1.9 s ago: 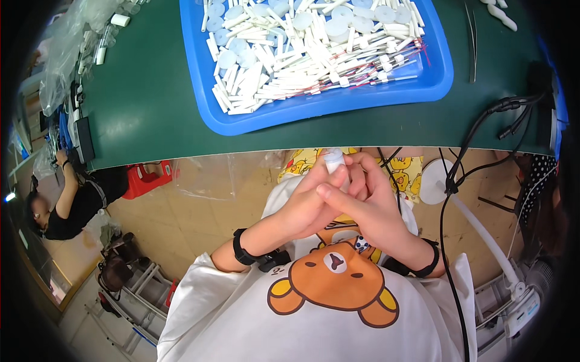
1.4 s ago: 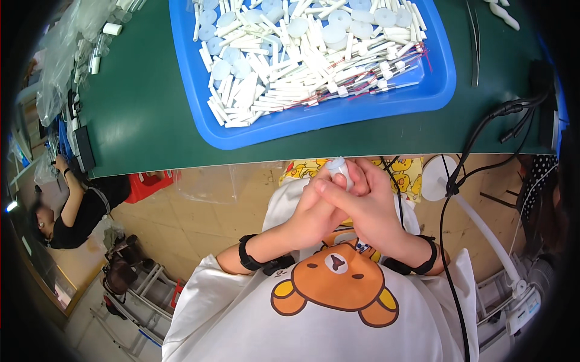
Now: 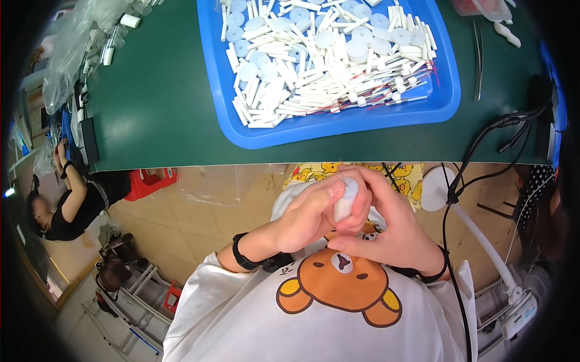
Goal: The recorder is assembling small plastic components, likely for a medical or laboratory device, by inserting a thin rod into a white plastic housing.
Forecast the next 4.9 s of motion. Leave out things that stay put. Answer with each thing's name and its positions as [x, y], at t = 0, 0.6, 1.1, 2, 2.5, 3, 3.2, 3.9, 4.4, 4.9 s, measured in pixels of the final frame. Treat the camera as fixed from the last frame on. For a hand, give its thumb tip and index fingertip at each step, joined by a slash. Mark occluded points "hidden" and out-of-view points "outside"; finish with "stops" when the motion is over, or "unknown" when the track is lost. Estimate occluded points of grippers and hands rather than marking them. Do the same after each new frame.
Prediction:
clear tube with white filling and cap: [345, 198] [331, 187] [212, 177] hidden hidden hidden hidden hidden hidden hidden
translucent round cap: hidden hidden hidden hidden [290, 108] [243, 116] [256, 120] [282, 125] [305, 118] [322, 135]
thin metal rod with red wires: hidden hidden hidden hidden hidden hidden hidden hidden [385, 117] [369, 137]
left hand: [336, 176]/[353, 214] [330, 198]/[352, 176] [219, 178]/[213, 168] [283, 213]/[276, 201] [298, 123]/[293, 78] [256, 131]/[238, 101] [268, 135]/[253, 99] [293, 142]/[283, 100] [311, 140]/[301, 90] [323, 160]/[319, 104]
right hand: [332, 244]/[345, 172] [338, 233]/[371, 156] [387, 180]/[407, 118] [380, 65]/[379, 41] [313, 124]/[310, 103] [419, 90]/[413, 73] [415, 94]/[411, 78] [398, 90]/[401, 82] [408, 128]/[410, 111] [384, 148]/[385, 134]

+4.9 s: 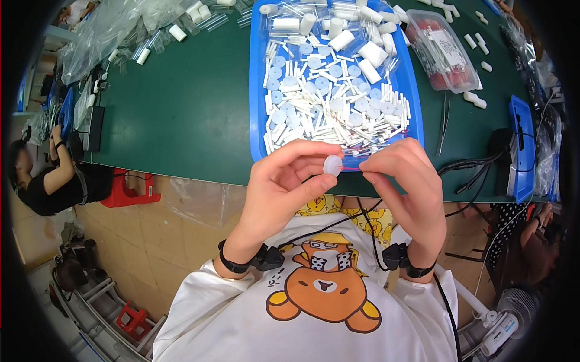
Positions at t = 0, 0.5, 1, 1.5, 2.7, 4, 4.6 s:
translucent round cap: [333, 166] [334, 168] [337, 176] [340, 186] [291, 181] [288, 167] [310, 179]
thin metal rod with red wires: [361, 169] [360, 170] [354, 178] [354, 189] [315, 177] [318, 165] [330, 192]
small white sleeve: hidden hidden hidden hidden hidden [349, 163] [352, 195]
left hand: [331, 181]/[333, 146] [334, 185]/[337, 153] [336, 192]/[341, 160] [338, 203]/[344, 173] [297, 195]/[292, 168] [296, 180]/[292, 155] [308, 183]/[310, 172]
right hand: [369, 178]/[371, 167] [369, 184]/[371, 170] [365, 195]/[365, 179] [356, 194]/[360, 183] [343, 144]/[351, 138] [368, 174]/[362, 158] [340, 196]/[344, 185]

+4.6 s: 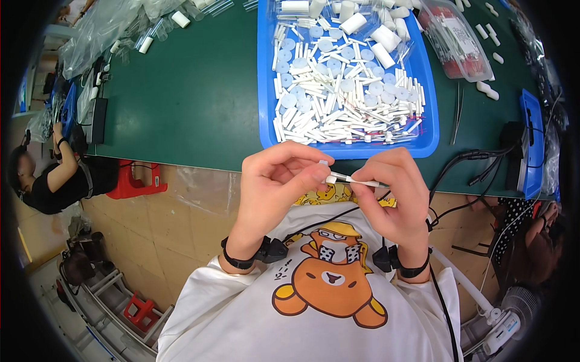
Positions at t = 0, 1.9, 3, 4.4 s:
translucent round cap: [324, 166] [394, 174] hidden hidden
thin metal rod with red wires: [344, 179] [404, 179] hidden [434, 152]
thin metal rod with red wires: hidden hidden [400, 128] [460, 196]
left hand: [321, 170]/[323, 158] [375, 181]/[379, 157] [374, 97]/[376, 90] [410, 128]/[424, 150]
right hand: [355, 184]/[360, 172] [406, 183]/[413, 175] [412, 137]/[408, 125] [432, 178]/[447, 171]

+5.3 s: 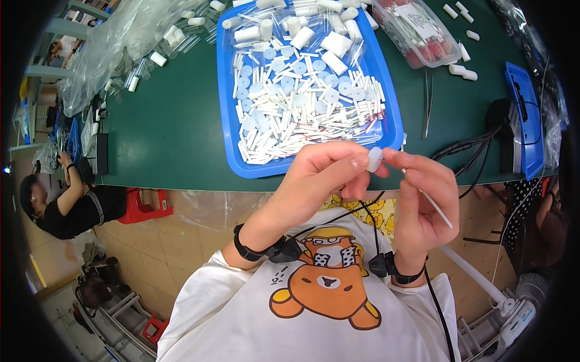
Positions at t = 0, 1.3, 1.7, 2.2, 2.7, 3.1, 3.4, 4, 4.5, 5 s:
translucent round cap: [374, 159] [343, 210] [327, 202] [287, 188] [248, 177] [250, 177] [259, 178] [306, 191] [313, 190] [330, 191]
thin metal rod with red wires: [423, 193] [354, 213] [334, 197] [292, 185] [268, 170] [271, 174] [281, 174] [319, 186] [327, 190] [341, 190]
small white sleeve: hidden hidden hidden hidden hidden [307, 165] [317, 170] [328, 183] [339, 189] [346, 189]
left hand: [361, 157]/[379, 169] [342, 224]/[341, 209] [326, 217]/[326, 193] [286, 200]/[281, 174] [256, 185]/[245, 165] [259, 188]/[248, 163] [269, 190]/[257, 163] [306, 206]/[303, 180] [314, 203]/[309, 177] [329, 207]/[325, 176]
right hand: [389, 181]/[404, 172] [367, 224]/[365, 201] [339, 204]/[345, 194] [305, 184]/[306, 176] [308, 143]/[309, 135] [327, 171]/[320, 156] [335, 175]/[328, 164] [341, 188]/[340, 175] [345, 194]/[348, 182] [358, 190]/[359, 174]

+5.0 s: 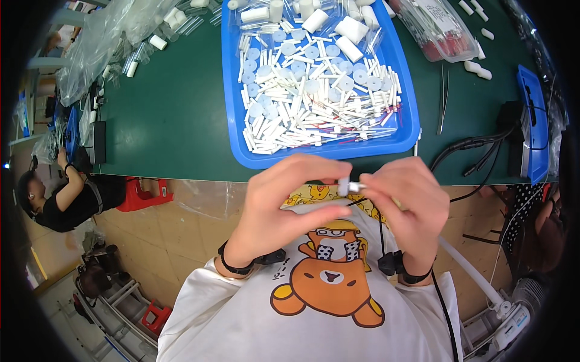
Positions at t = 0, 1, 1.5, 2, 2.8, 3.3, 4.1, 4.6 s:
translucent round cap: [343, 186] [449, 128] stops
thin metal rod with red wires: [357, 187] [443, 141] stops
small white sleeve: [362, 186] [441, 144] stops
translucent round cap: hidden hidden [267, 111] [264, 111] [284, 146] [286, 152] [136, 129] [136, 156]
thin metal rod with red wires: hidden hidden hidden [351, 126] [332, 163] [334, 169] [361, 151] [355, 141]
left hand: [341, 204]/[340, 171] [274, 150]/[277, 138] [270, 119]/[266, 102] [280, 117]/[272, 101] [278, 138]/[297, 125] [300, 174]/[298, 139] [134, 135]/[135, 127] [146, 160]/[142, 150]
right hand: [373, 187]/[377, 170] [340, 118]/[343, 112] [362, 117]/[364, 106] [353, 132]/[347, 122] [337, 163]/[333, 155] [339, 170]/[333, 159] [372, 159]/[369, 157] [363, 146]/[363, 143]

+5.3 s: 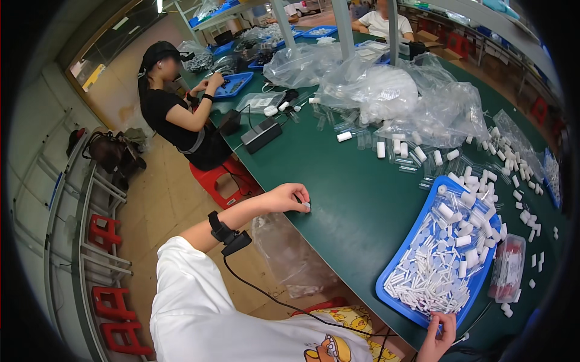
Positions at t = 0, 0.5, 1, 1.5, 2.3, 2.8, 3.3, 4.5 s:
translucent round cap: [306, 206] [307, 210] [326, 176] [347, 152] [355, 153] stops
thin metal rod with red wires: [435, 316] [433, 312] [437, 317] [438, 328] [446, 334] [446, 339] [443, 339] [440, 335]
translucent round cap: hidden hidden hidden hidden hidden hidden [435, 275] [429, 313]
left hand: [308, 209]/[308, 203] [316, 212]/[305, 203] [330, 182]/[325, 167] [347, 158]/[346, 140] [420, 290]/[426, 281] [414, 289]/[425, 278] [425, 281]/[436, 273] [418, 318]/[437, 308]
right hand: [435, 319]/[436, 317] [435, 316]/[435, 314] [437, 323]/[436, 321] [439, 334]/[439, 332] [441, 335]/[447, 333] [441, 342]/[449, 337] [438, 343]/[446, 338] [434, 334]/[442, 327]

